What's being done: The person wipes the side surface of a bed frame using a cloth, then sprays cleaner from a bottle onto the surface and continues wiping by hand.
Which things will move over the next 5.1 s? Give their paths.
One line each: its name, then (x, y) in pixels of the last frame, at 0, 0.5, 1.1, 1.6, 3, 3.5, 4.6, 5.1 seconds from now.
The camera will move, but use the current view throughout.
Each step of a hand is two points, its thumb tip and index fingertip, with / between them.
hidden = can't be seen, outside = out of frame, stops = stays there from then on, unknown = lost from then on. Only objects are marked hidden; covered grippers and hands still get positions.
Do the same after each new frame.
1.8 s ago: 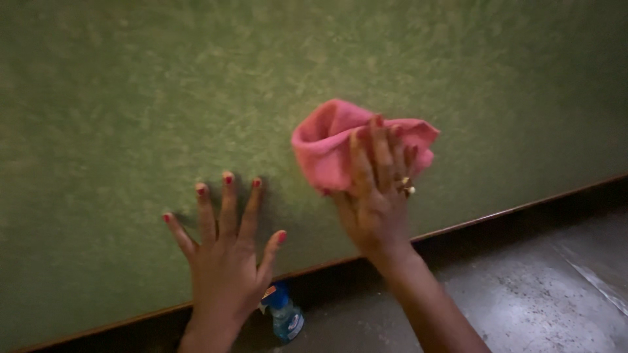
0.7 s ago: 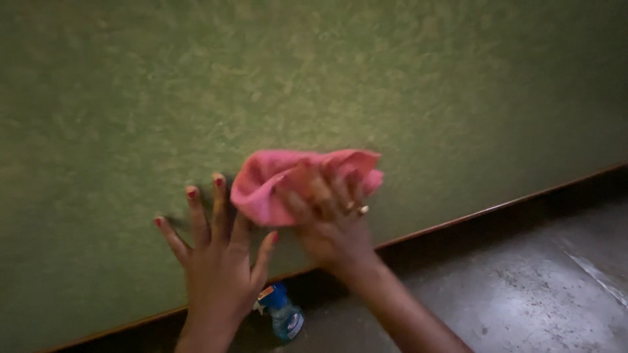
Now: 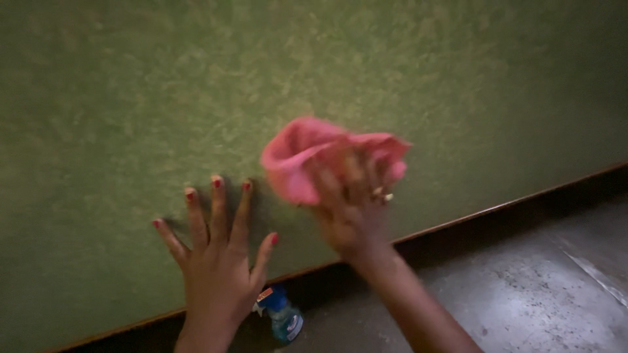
pink cloth: (332, 160) (307, 184) (302, 188) (339, 160) (310, 176) (311, 196) (314, 210) (313, 161)
left hand: (273, 236)/(246, 187) (274, 237)/(247, 193) (276, 238)/(243, 189) (276, 240)/(249, 190) (305, 245)/(298, 198) (323, 257)/(299, 213) (329, 270)/(304, 227) (331, 238)/(299, 187)
right hand: (310, 196)/(309, 164) (291, 214)/(291, 182) (290, 219)/(284, 186) (311, 195)/(323, 157) (327, 208)/(313, 196) (307, 233)/(309, 203) (313, 238)/(315, 210) (313, 208)/(321, 168)

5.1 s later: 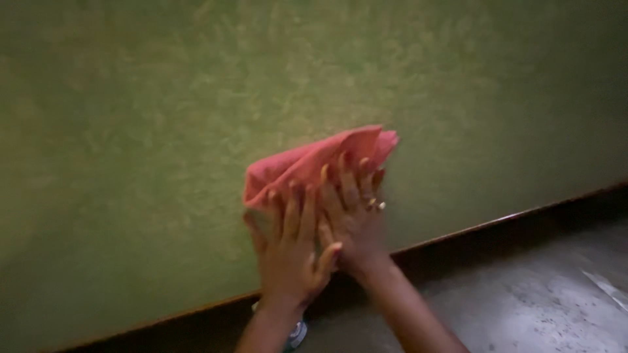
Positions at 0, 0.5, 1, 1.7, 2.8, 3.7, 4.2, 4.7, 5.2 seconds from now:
pink cloth: (320, 166) (308, 162) (308, 194) (291, 142) (310, 205) (307, 175) (313, 179) (332, 203) (328, 208)
left hand: (337, 240)/(307, 190) (328, 247)/(293, 196) (327, 264)/(293, 217) (314, 239)/(272, 186) (331, 277)/(294, 228) (322, 264)/(286, 212) (324, 267)/(290, 217) (344, 280)/(317, 230) (338, 281)/(311, 235)
right hand: (320, 211)/(327, 173) (309, 212)/(315, 169) (305, 231)/(308, 195) (291, 193)/(295, 149) (313, 228)/(324, 194) (329, 210)/(328, 177) (326, 218)/(330, 184) (335, 230)/(345, 197) (326, 237)/(339, 204)

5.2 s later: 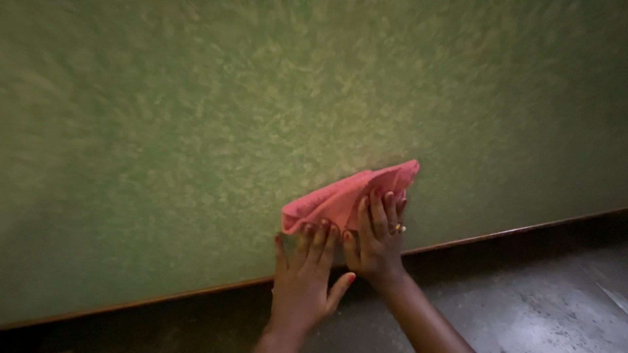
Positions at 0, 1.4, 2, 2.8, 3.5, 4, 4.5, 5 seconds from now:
pink cloth: (351, 199) (342, 180) (345, 175) (345, 191) (363, 213) (353, 184) (356, 177) (354, 204)
left hand: (355, 272)/(332, 224) (347, 271)/(323, 219) (346, 267)/(321, 214) (350, 271)/(328, 222) (359, 287)/(341, 238) (353, 269)/(329, 217) (355, 272)/(331, 218) (357, 284)/(341, 236)
right hand: (346, 228)/(364, 197) (345, 220)/(359, 180) (345, 217)/(365, 176) (341, 222)/(355, 183) (357, 232)/(369, 203) (352, 211)/(366, 175) (355, 210)/(371, 173) (353, 224)/(361, 192)

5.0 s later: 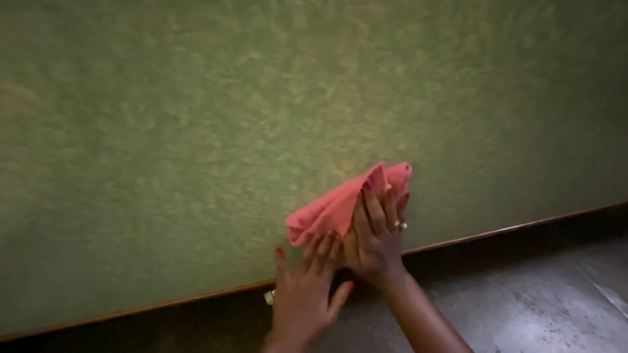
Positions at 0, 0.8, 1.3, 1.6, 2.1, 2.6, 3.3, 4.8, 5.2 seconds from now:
pink cloth: (350, 204) (354, 171) (368, 192) (374, 194) (385, 178) (368, 156) (382, 143) (390, 92) (373, 42)
left hand: (354, 284)/(338, 237) (356, 269)/(332, 219) (368, 281)/(350, 237) (369, 284)/(353, 237) (370, 277)/(351, 226) (373, 238)/(379, 188) (391, 162)/(402, 134) (406, 136)/(429, 89) (383, 105)/(395, 52)
right hand: (349, 224)/(358, 193) (353, 205)/(365, 164) (361, 212)/(375, 176) (367, 216)/(382, 181) (378, 200)/(397, 161) (382, 174)/(398, 145) (378, 174)/(421, 146) (367, 174)/(420, 146) (370, 178)/(423, 149)

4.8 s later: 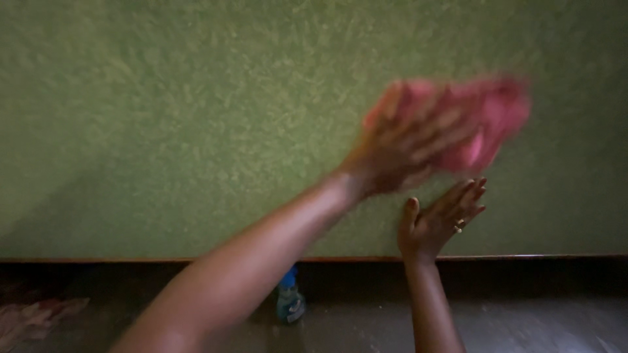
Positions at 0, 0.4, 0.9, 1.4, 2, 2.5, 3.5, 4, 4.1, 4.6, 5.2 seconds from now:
pink cloth: (453, 122) (446, 77) (444, 65) (439, 91) (439, 145) (441, 109) (450, 82) (432, 148) (438, 146) (426, 157) (440, 170)
left hand: (459, 165)/(492, 124) (442, 134)/(465, 88) (438, 124)/(450, 78) (442, 141)/(453, 102) (431, 186)/(452, 148) (435, 159)/(465, 112) (425, 142)/(440, 102) (423, 192)/(445, 156) (427, 191)/(444, 154) (416, 195)/(437, 163) (428, 202)/(454, 178)
right hand: (412, 196)/(470, 181) (414, 200)/(473, 184) (411, 206)/(472, 193) (410, 205)/(470, 191) (404, 204)/(462, 191) (402, 206)/(459, 193) (410, 209)/(470, 198) (416, 207)/(455, 183) (418, 204)/(465, 184) (408, 193)/(453, 176) (421, 201)/(466, 187)

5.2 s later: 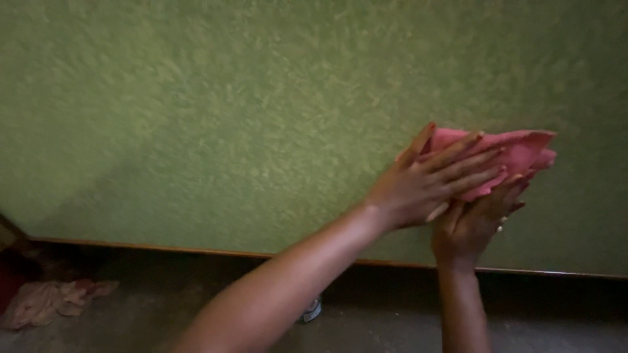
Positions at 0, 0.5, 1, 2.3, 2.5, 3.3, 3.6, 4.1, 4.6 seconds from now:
pink cloth: (484, 161) (482, 158) (473, 172) (462, 175) (442, 199) (464, 175) (438, 193) (481, 161) (490, 159)
left hand: (468, 196)/(501, 172) (474, 193)/(501, 161) (450, 202)/(485, 175) (443, 223)/(464, 189) (420, 235)/(444, 208) (437, 219)/(463, 190) (418, 225)/(444, 203) (423, 213)/(469, 184) (409, 122)/(419, 74)
right hand: (459, 194)/(512, 180) (457, 191)/(511, 177) (449, 194)/(507, 184) (444, 208)/(500, 186) (431, 217)/(480, 203) (452, 198)/(510, 180) (438, 207)/(483, 191) (428, 187)/(508, 157) (425, 180)/(478, 147)

